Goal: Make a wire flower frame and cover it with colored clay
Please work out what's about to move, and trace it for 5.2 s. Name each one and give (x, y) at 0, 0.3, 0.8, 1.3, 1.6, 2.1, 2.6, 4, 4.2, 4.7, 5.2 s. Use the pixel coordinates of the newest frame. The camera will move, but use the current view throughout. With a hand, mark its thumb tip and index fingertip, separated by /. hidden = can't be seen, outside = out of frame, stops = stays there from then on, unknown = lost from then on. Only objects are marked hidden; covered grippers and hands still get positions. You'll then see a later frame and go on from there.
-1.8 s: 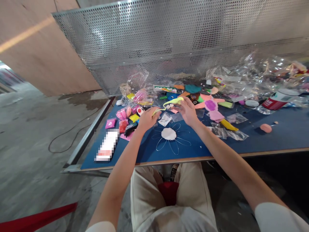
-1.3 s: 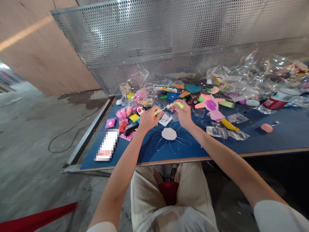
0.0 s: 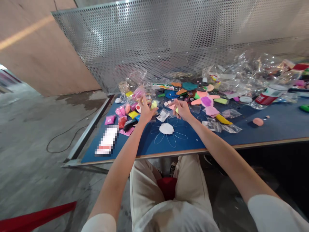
yellow-green clay piece: (177, 110) (177, 108) (160, 110) (164, 112) (160, 108) (162, 108) (164, 109) (167, 99) (167, 103) (174, 101) (177, 103)
small yellow-green clay lump: (154, 104) (159, 110) hidden hidden hidden hidden hidden (159, 112) stops
left hand: (159, 107)/(147, 93) (164, 111)/(161, 101) (164, 112)/(164, 106) (169, 118)/(167, 113) (164, 108)/(163, 109) (166, 112)/(164, 101) (168, 112)/(168, 108) (155, 103)/(158, 103) (158, 105)/(161, 104) (143, 98)/(148, 102) unknown
right hand: (174, 99)/(168, 107) (177, 95)/(166, 103) (164, 109)/(159, 104) (162, 114)/(158, 108) (162, 116)/(158, 105) (164, 112)/(160, 104) (165, 106)/(163, 108) (178, 95)/(177, 96) (173, 100)/(170, 97) (172, 99)/(172, 101) (175, 96)/(173, 98)

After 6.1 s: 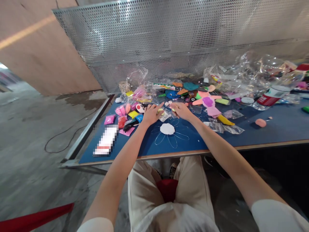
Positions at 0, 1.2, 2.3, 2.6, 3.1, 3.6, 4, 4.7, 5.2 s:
wire flower frame with white clay center: (167, 129) (167, 129) (169, 128) (169, 127) (170, 127) (169, 130) (168, 122) (165, 104) (168, 105)
yellow-green clay piece: (173, 110) (165, 110) (164, 117) (164, 116) (164, 115) (163, 118) (161, 111) (154, 104) (156, 105)
left hand: (162, 112)/(163, 104) (164, 118)/(164, 118) (165, 111)/(166, 112) (165, 110)/(166, 110) (167, 118)/(167, 114) (168, 123)/(168, 116) (166, 114)/(164, 108) (158, 103)/(153, 101) (162, 105)/(160, 104)
right hand: (169, 103)/(172, 113) (166, 112)/(165, 111) (162, 119)/(165, 119) (163, 118)/(164, 112) (164, 118)/(169, 120) (166, 121)/(170, 119) (171, 103)/(170, 108) (170, 101)/(165, 97) (174, 101)/(169, 100)

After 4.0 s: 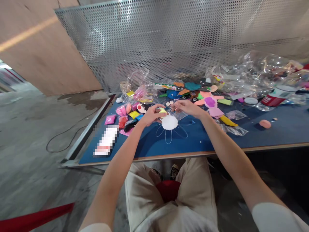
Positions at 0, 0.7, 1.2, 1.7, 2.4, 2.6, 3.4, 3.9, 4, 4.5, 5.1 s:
wire flower frame with white clay center: (169, 122) (166, 104) (169, 105) (169, 106) (169, 108) (169, 107) (168, 105) (169, 102) (168, 102) stops
yellow-green clay piece: (162, 111) (155, 104) (157, 106) (159, 109) (158, 111) (158, 109) (158, 109) (158, 106) (158, 106) (158, 106) (156, 104)
left hand: (167, 115)/(165, 109) (159, 103)/(154, 101) (163, 105)/(161, 104) (165, 111)/(162, 108) (167, 111)/(161, 117) (165, 108)/(159, 116) (164, 113)/(162, 111) (160, 110)/(158, 104) (160, 108)/(160, 104) stops
right hand: (173, 104)/(171, 109) (171, 101)/(166, 97) (175, 101)/(171, 100) (174, 102)/(171, 101) (171, 107)/(169, 103) (171, 109)/(168, 103) (171, 110)/(171, 109) (170, 106)/(172, 107) stops

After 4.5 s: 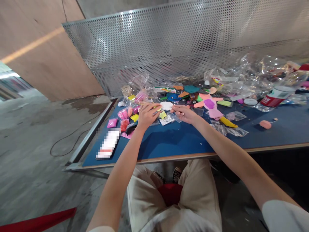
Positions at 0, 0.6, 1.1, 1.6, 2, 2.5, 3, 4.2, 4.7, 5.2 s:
left hand: (162, 110)/(162, 108) (160, 109)/(161, 108) (159, 109)/(155, 100) (159, 107)/(158, 106) (161, 111)/(159, 107) (163, 114)/(161, 109) (164, 114)/(162, 109) (162, 109)/(161, 110) (162, 113)/(161, 110) (162, 113)/(159, 108)

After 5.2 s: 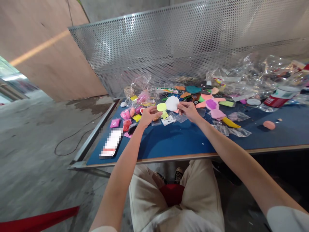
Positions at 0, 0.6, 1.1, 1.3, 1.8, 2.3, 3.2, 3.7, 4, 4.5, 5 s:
left hand: (164, 113)/(161, 109) (165, 114)/(161, 105) (166, 115)/(162, 105) (165, 114)/(161, 103) (163, 112)/(164, 108) (165, 113)/(166, 112) (161, 109)/(160, 103) (164, 112)/(156, 99) (165, 115)/(160, 105) (163, 107)/(162, 109) (164, 112)/(163, 107)
right hand: (176, 105)/(177, 109) (174, 107)/(175, 110) (174, 107)/(175, 110) (175, 107)/(175, 110) (173, 107)/(175, 109) (173, 108)/(176, 109) (172, 106)/(170, 104) (172, 106)/(172, 106) stops

